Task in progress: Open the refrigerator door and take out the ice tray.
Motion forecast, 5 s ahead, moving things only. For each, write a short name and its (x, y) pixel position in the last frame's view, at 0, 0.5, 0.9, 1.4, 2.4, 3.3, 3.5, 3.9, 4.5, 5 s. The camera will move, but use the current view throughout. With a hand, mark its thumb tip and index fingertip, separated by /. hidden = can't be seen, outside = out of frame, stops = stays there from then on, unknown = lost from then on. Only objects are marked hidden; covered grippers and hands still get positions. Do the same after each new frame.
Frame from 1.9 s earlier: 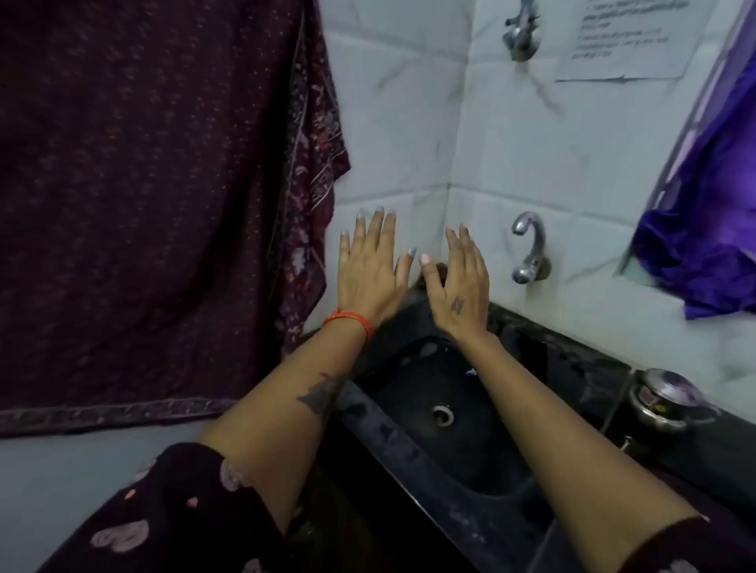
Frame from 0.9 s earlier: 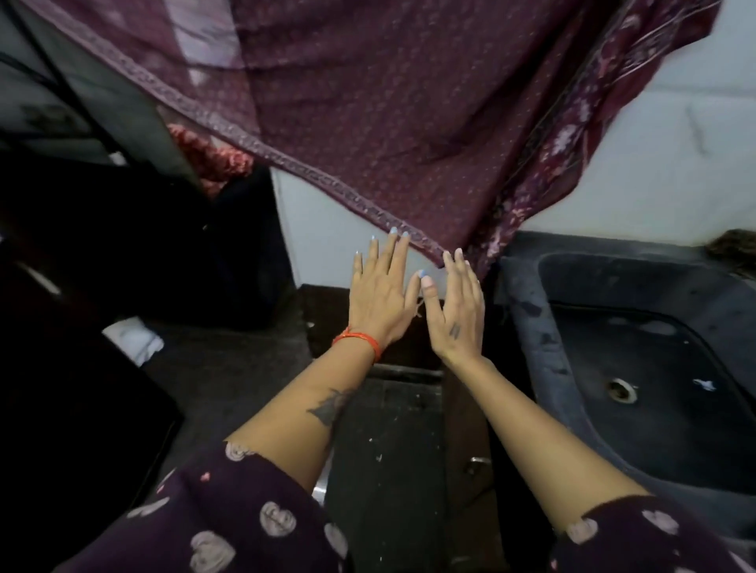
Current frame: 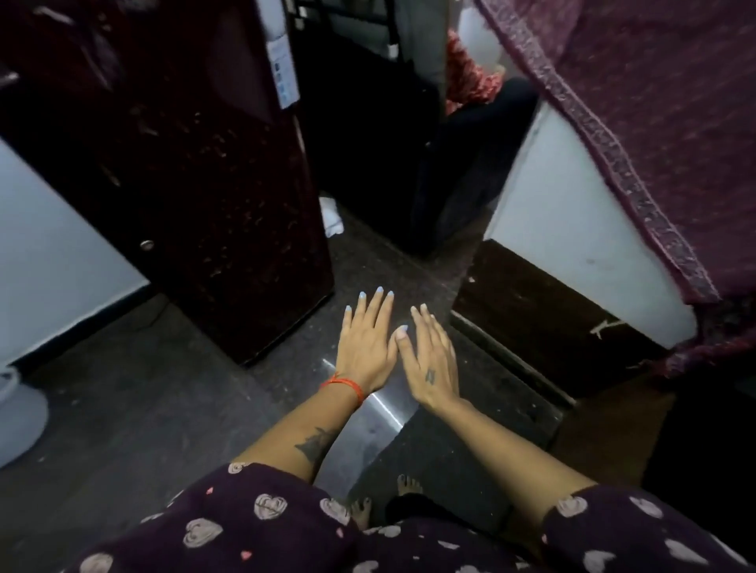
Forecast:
maroon refrigerator door: (201, 165) (201, 165) (201, 165) (201, 165) (167, 98) (211, 133) (222, 145) (236, 160) (270, 177) (296, 172)
left hand: (402, 323)/(387, 291) (306, 332)/(273, 318) (220, 309)/(184, 304) (134, 259)/(99, 258) (46, 167)/(66, 181) (87, 188)/(116, 206) (98, 206)/(106, 224) (135, 191)/(97, 191) (260, 214)/(245, 217) (343, 190)/(324, 184)
right hand: (399, 329)/(414, 305) (320, 331)/(325, 308) (245, 293)/(252, 274) (164, 235)/(177, 220) (46, 149)/(64, 141) (93, 172)/(112, 166) (126, 181)/(140, 167) (202, 189)/(203, 175) (309, 218)/(304, 186) (359, 191)/(380, 132)

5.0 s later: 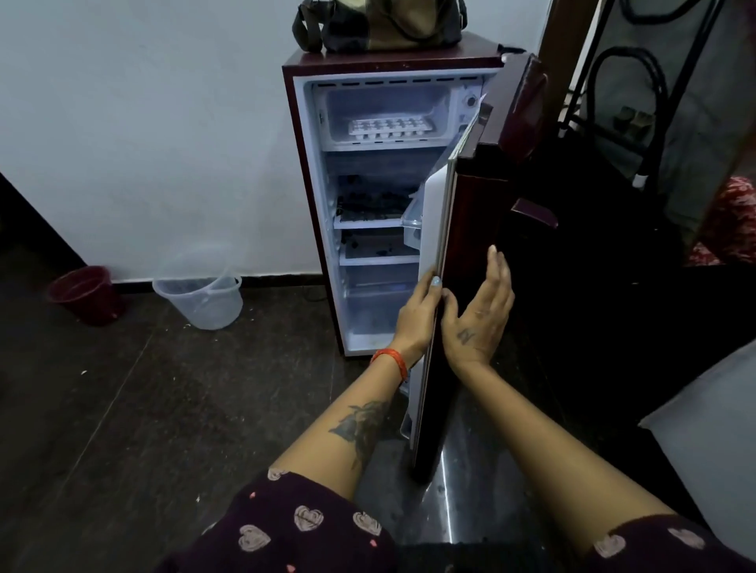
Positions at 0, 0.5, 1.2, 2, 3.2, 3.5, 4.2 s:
maroon refrigerator door: (467, 248) (502, 264) (548, 275) stops
left hand: (438, 278)/(435, 266) (502, 306)/(500, 294) (468, 314)/(441, 294) (393, 262)/(371, 251) (364, 152)/(351, 151) (361, 131)/(346, 128) (362, 121)/(347, 126)
right hand: (449, 286)/(493, 248) (526, 302)/(577, 273) (492, 333)/(500, 306) (414, 262)/(434, 248) (380, 153)/(398, 151) (384, 133)/(403, 132) (416, 117)/(435, 115)

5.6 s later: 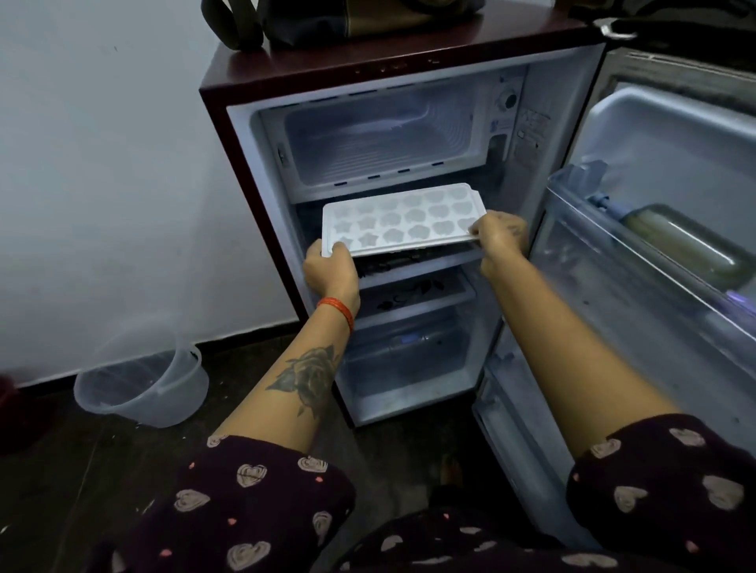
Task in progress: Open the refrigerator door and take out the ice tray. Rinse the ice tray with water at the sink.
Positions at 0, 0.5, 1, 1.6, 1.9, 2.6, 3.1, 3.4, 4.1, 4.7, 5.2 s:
white ice tray: (404, 220) (432, 308) (474, 480) outside outside outside hidden hidden hidden hidden hidden
left hand: (335, 251)/(340, 244) (349, 355)/(341, 337) (371, 552)/(362, 543) outside outside outside unknown
right hand: (472, 234)/(474, 220) (520, 337)/(521, 315) (599, 539)/(593, 496) outside outside unknown

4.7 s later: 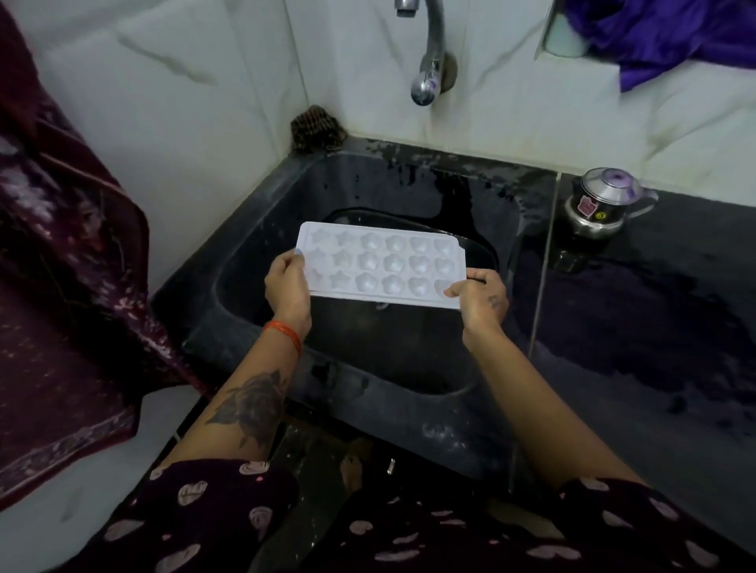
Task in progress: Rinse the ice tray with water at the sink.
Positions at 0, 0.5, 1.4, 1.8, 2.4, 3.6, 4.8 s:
white ice tray: (380, 265) (367, 212) (384, 188) (384, 189) (375, 207) (433, 199) (390, 201)
left hand: (299, 259)/(303, 249) (299, 199)/(304, 196) (319, 179)/(323, 176) (320, 178)/(325, 175) (312, 193)/(316, 192) (367, 191)/(375, 187) (330, 191)/(335, 189)
right hand: (450, 291)/(461, 273) (430, 225)/(439, 223) (410, 90)/(428, 55) (418, 102)/(429, 71) (428, 219)/(431, 217) (498, 211)/(502, 205) (448, 211)/(456, 209)

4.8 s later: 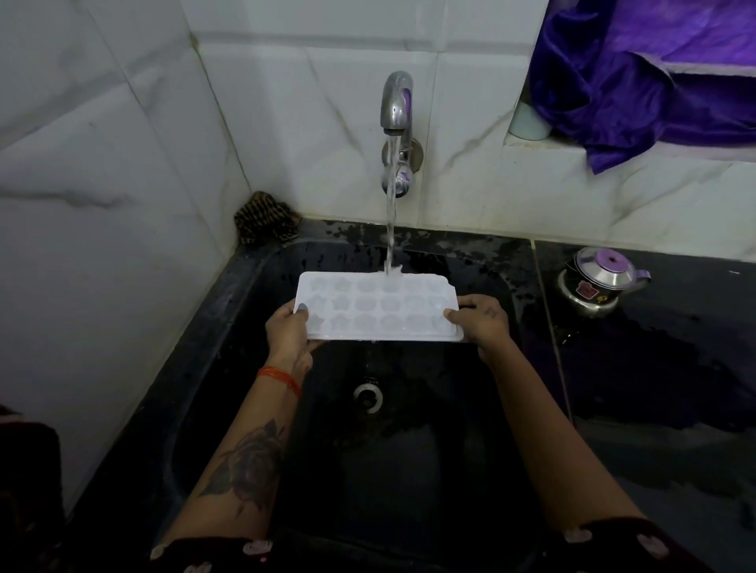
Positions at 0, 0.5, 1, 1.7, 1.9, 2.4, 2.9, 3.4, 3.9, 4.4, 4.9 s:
white ice tray: (378, 307) (373, 302) (372, 306) (366, 303) (366, 310) (376, 326) (384, 333) (389, 318) stops
left hand: (305, 307)/(307, 299) (298, 301)/(301, 293) (298, 301)/(301, 294) (290, 301)/(294, 295) (290, 309)/(292, 301) (283, 307)/(301, 307) (288, 317)/(297, 319) (290, 301)/(301, 306) stops
right hand: (446, 311)/(451, 304) (404, 231)/(425, 215) (385, 185)/(402, 166) (433, 269)/(437, 257) (436, 314)/(436, 285) (459, 326)/(444, 296) (435, 314)/(439, 299) (454, 296)/(446, 288) (469, 277)/(449, 303) (484, 264)/(447, 298) (466, 276)/(440, 295)

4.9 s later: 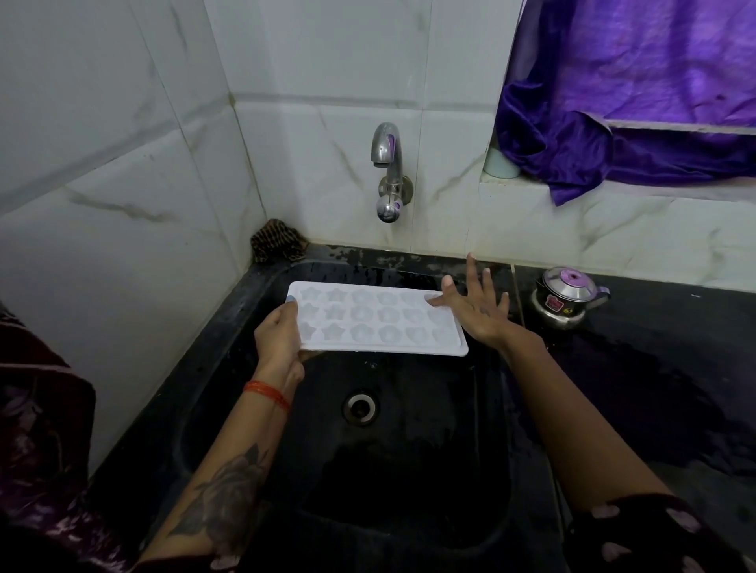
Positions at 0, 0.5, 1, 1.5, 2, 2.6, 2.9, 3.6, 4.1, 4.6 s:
right hand: (440, 280)/(422, 300) (437, 281)/(426, 299) (434, 261)/(409, 292) (423, 267)/(405, 301) (426, 266)/(402, 293) (422, 266)/(402, 291) (418, 264)/(405, 307) (417, 274)/(404, 310) (395, 276)/(378, 297) (391, 276)/(382, 309)

